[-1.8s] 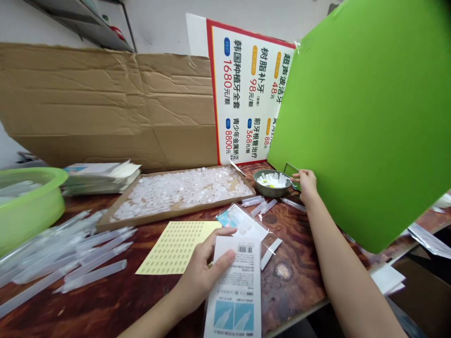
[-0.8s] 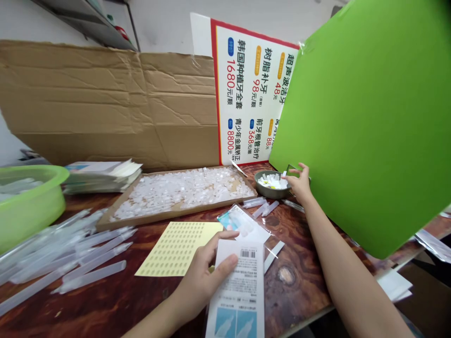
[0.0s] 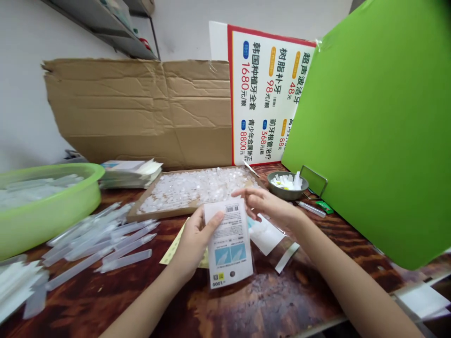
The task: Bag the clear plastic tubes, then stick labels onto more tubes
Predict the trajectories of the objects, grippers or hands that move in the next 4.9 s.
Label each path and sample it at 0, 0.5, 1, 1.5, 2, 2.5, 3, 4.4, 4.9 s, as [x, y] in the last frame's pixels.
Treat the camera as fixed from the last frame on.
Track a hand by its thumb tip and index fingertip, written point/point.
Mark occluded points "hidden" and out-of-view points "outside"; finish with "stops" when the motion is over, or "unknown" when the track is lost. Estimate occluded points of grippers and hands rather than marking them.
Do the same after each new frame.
clear bag with printed card: [228, 242] [229, 246] [222, 244] [230, 244] [227, 242] [230, 244] [231, 248] [226, 246] [231, 263]
left hand: [225, 213]/[223, 210] [220, 210]/[223, 211] [213, 205]/[216, 207] [219, 209]/[221, 210] [216, 206]/[216, 201] [210, 208]/[209, 209] [205, 210]/[204, 215] [216, 217]/[223, 211] [227, 228]/[227, 231]
right hand: [246, 197]/[234, 197] [228, 207]/[227, 192] [225, 211]/[224, 208] [231, 210]/[224, 205] [233, 208]/[228, 200] [245, 204]/[237, 204] [247, 206]/[242, 211] [230, 226]/[213, 213] [231, 221]/[213, 207]

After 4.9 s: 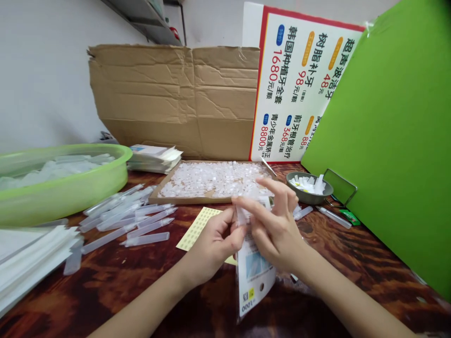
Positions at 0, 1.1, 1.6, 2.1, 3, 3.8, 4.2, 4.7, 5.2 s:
clear bag with printed card: [253, 261] [256, 219] [261, 214] [244, 230] [221, 258] hidden hidden hidden hidden
clear bag with printed card: [286, 247] [286, 247] [286, 247] [286, 247] [286, 247] [286, 247] [327, 231] [274, 254] [278, 272]
left hand: [250, 225]/[248, 227] [241, 213]/[241, 234] [254, 233]/[254, 245] [244, 209]/[244, 204] [199, 205]/[188, 217] unknown
right hand: [253, 218]/[237, 200] [268, 185]/[263, 181] [267, 189]/[269, 196] [255, 204]/[253, 210] [290, 183]/[285, 188] [295, 181]/[291, 188] [296, 175]/[292, 183] [270, 185]/[272, 181] [255, 203]/[254, 209]

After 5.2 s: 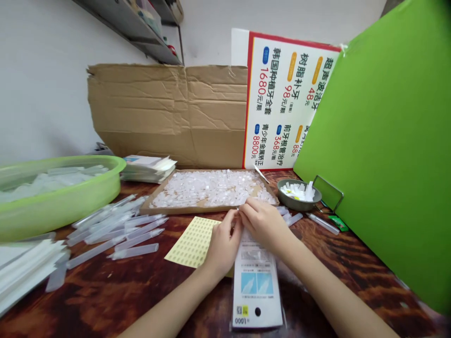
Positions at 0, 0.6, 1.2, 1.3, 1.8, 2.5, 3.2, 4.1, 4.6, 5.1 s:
clear bag with printed card: [256, 279] [257, 273] [261, 270] [261, 271] [265, 279] [269, 288] [269, 291] [263, 270] [263, 269] [260, 263]
left hand: [243, 217]/[246, 219] [248, 219]/[245, 215] [255, 225]/[247, 213] [255, 226]/[248, 215] [259, 231]/[254, 223] [265, 237]/[260, 230] [266, 238]/[262, 233] [255, 224]/[252, 221] [255, 225]/[251, 222] [254, 221]/[250, 218]
right hand: [243, 211]/[242, 217] [306, 177]/[305, 182] [331, 181]/[325, 182] [335, 185]/[328, 184] [341, 183]/[326, 178] [327, 176]/[312, 176] [337, 181]/[322, 179] [322, 187]/[319, 191] [322, 193]/[326, 190] [325, 186]/[324, 181]

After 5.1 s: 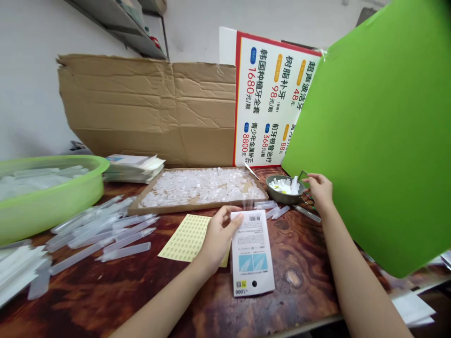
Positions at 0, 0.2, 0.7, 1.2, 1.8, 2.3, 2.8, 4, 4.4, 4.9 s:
clear bag with printed card: [252, 252] [251, 248] [252, 252] [252, 253] [240, 231] [233, 232] [231, 230] [237, 236] [243, 236] [247, 239]
left hand: [245, 214]/[241, 212] [244, 213]/[241, 214] [246, 214]/[243, 216] [246, 214]/[244, 216] [230, 200]/[230, 200] [228, 200]/[227, 198] [224, 197]/[222, 195] [229, 201]/[226, 196] [223, 199]/[221, 203] [221, 202]/[219, 208]
right hand: [308, 181]/[308, 176] [314, 178]/[315, 177] [320, 176]/[314, 176] [312, 178]/[312, 179] [237, 207]/[234, 201] [237, 205]/[235, 192] [236, 201]/[235, 198] [242, 201]/[237, 195] [254, 198]/[251, 198] [257, 200]/[258, 206]

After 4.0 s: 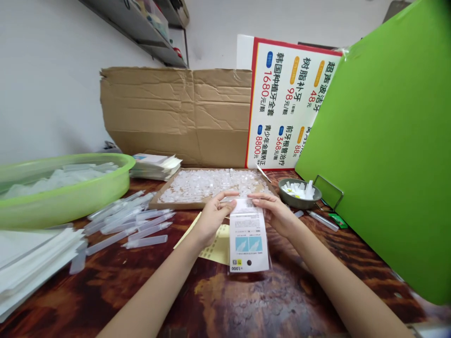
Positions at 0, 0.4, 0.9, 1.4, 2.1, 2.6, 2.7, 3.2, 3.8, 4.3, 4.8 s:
clear bag with printed card: [248, 237] [255, 237] [259, 240] [265, 243] [258, 215] [245, 220] [243, 225] [250, 224] [255, 227] [247, 208] [263, 215]
left hand: [241, 201]/[238, 196] [236, 199]/[234, 202] [234, 202]/[232, 208] [235, 205]/[234, 211] [246, 203]/[239, 199] [238, 202]/[233, 214] [240, 202]/[234, 214] [245, 207]/[242, 218] [245, 206]/[241, 229] [229, 196]/[236, 210] [237, 221]/[240, 221]
right hand: [254, 203]/[249, 197] [266, 200]/[263, 200] [270, 202]/[271, 208] [272, 201]/[273, 207] [257, 203]/[260, 174] [246, 208]/[252, 179] [247, 212]/[237, 193] [250, 206]/[253, 178] [247, 201]/[259, 182] [261, 192]/[257, 196] [267, 199]/[270, 202]

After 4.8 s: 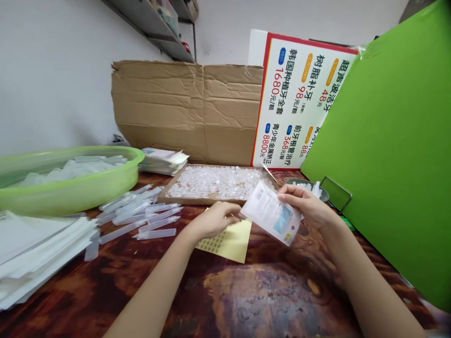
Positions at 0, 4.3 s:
left hand: [247, 218]/[249, 218] [218, 193]/[220, 187]
right hand: [278, 198]/[280, 201] [296, 200]/[297, 203]

